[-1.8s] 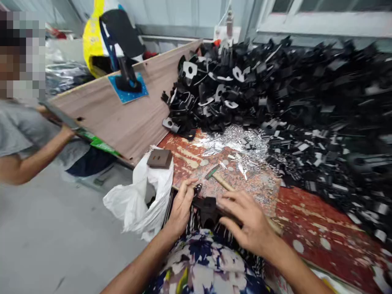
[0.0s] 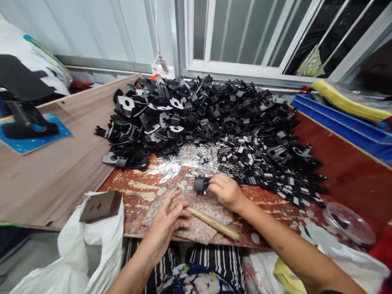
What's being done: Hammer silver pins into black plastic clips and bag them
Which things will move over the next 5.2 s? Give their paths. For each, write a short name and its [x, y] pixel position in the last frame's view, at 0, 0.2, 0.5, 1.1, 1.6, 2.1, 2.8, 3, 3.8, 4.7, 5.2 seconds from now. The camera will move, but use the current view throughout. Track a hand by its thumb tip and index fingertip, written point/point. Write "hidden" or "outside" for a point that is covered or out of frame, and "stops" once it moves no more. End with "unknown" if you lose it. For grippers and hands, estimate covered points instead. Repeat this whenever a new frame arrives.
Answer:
black plastic clip: [201, 185] [196, 214] [188, 220] [188, 231] [186, 228] [197, 223] [193, 223] [191, 218] [177, 224] [172, 215] [168, 222]
small black plastic lever: hidden hidden [236, 183] [217, 205] [210, 203] [197, 223] [191, 231] hidden hidden hidden hidden
silver pin: hidden hidden hidden hidden hidden hidden hidden hidden hidden [182, 218] [166, 226]
left hand: [184, 207]/[182, 195] [195, 213]/[193, 220] [183, 224]/[182, 218] [184, 233]/[184, 237] [186, 237]/[182, 249] [197, 229]/[199, 237] [192, 232]/[191, 239] [199, 237]/[195, 242] [173, 233]/[163, 249] [164, 218]/[169, 226] [164, 219]/[171, 223]

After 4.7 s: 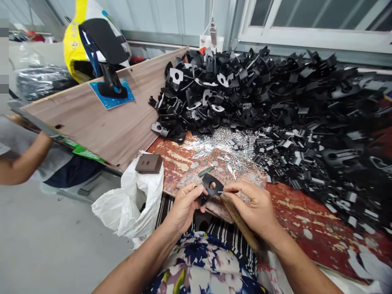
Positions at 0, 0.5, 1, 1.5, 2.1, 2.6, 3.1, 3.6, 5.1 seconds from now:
small hammer with green head and wooden handle: [232, 210] [232, 210] [232, 210] [232, 210] [228, 192] [219, 194] [235, 189] stops
black plastic clip: [211, 187] [207, 191] [207, 190] [205, 191] [192, 206] [191, 208] [200, 206] hidden hidden
silver pin: [220, 193] [205, 194] [205, 194] [199, 194] hidden hidden hidden hidden hidden
left hand: [205, 187]/[206, 195] [204, 188]/[207, 194] [203, 187]/[206, 193] [204, 198]/[198, 199] [187, 188]/[190, 197] [184, 189]/[189, 195] [193, 195]/[197, 189] [200, 192]/[199, 193] [226, 165]/[220, 171]
right hand: [230, 192]/[225, 193] [217, 196]/[205, 194] [212, 196]/[206, 198] [204, 203]/[203, 209] [236, 200]/[233, 194] [228, 204]/[219, 189] [215, 216]/[206, 214] [315, 140]/[299, 140] [274, 181]/[278, 182]

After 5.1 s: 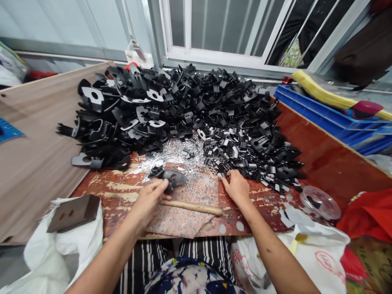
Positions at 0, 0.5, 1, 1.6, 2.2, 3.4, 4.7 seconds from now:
black plastic clip: [173, 180] [183, 209] [180, 211] [157, 215] [165, 208] [140, 221] [146, 234]
small black plastic lever: [226, 177] [199, 194] [179, 216] [154, 224] hidden hidden hidden
left hand: [169, 182]/[168, 189] [179, 213]/[180, 217] [179, 218]/[182, 221] [156, 225]/[156, 227] [165, 216]/[162, 224] [133, 229]/[131, 242] [131, 238]/[139, 238]
right hand: [223, 177]/[226, 177] [201, 193]/[196, 190] [189, 212]/[176, 208] [174, 182]/[173, 184] [185, 186]/[184, 182] [158, 180]/[153, 183] [159, 237]/[145, 247]

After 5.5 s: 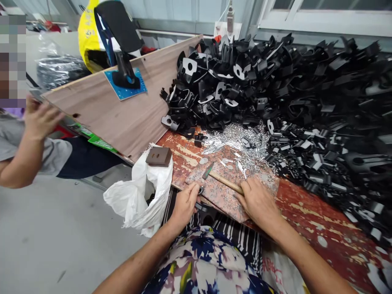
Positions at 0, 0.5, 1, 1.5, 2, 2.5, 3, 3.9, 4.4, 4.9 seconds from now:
small hammer with green head and wooden handle: [236, 188] [246, 193] stops
black plastic clip: [205, 204] [201, 202] [202, 198] outside hidden hidden hidden hidden hidden hidden
black plastic clip: hidden hidden hidden hidden hidden [230, 187] [223, 192] [233, 191] [233, 193] [243, 201]
small black plastic lever: hidden hidden hidden hidden hidden hidden [265, 137] [232, 196] [230, 198] hidden
left hand: [199, 184]/[203, 186] [194, 182]/[196, 196] [198, 183]/[200, 183] [218, 183]/[213, 181] [219, 183]/[215, 185] [225, 179]/[226, 179] [217, 187]/[216, 194] [233, 194]/[231, 201] [234, 199]/[228, 202] [249, 219]/[245, 225]
right hand: [238, 192]/[242, 191] [251, 206]/[244, 187] [229, 207]/[225, 191] [373, 153]/[348, 155] [272, 122]/[274, 120] [246, 181]/[236, 170] [264, 140]/[261, 137] [238, 201]/[229, 189] [268, 174]/[267, 177] [252, 215]/[247, 207]

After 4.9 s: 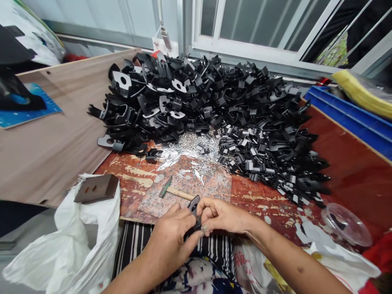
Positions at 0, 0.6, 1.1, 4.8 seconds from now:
black plastic clip: [194, 212] [173, 204] [169, 202] hidden
left hand: [201, 229]/[197, 238] [169, 206]/[163, 215] [164, 199]/[167, 206] [149, 215]/[162, 201]
right hand: [201, 225]/[200, 216] [217, 175]/[212, 179] [176, 208]/[167, 210] unknown

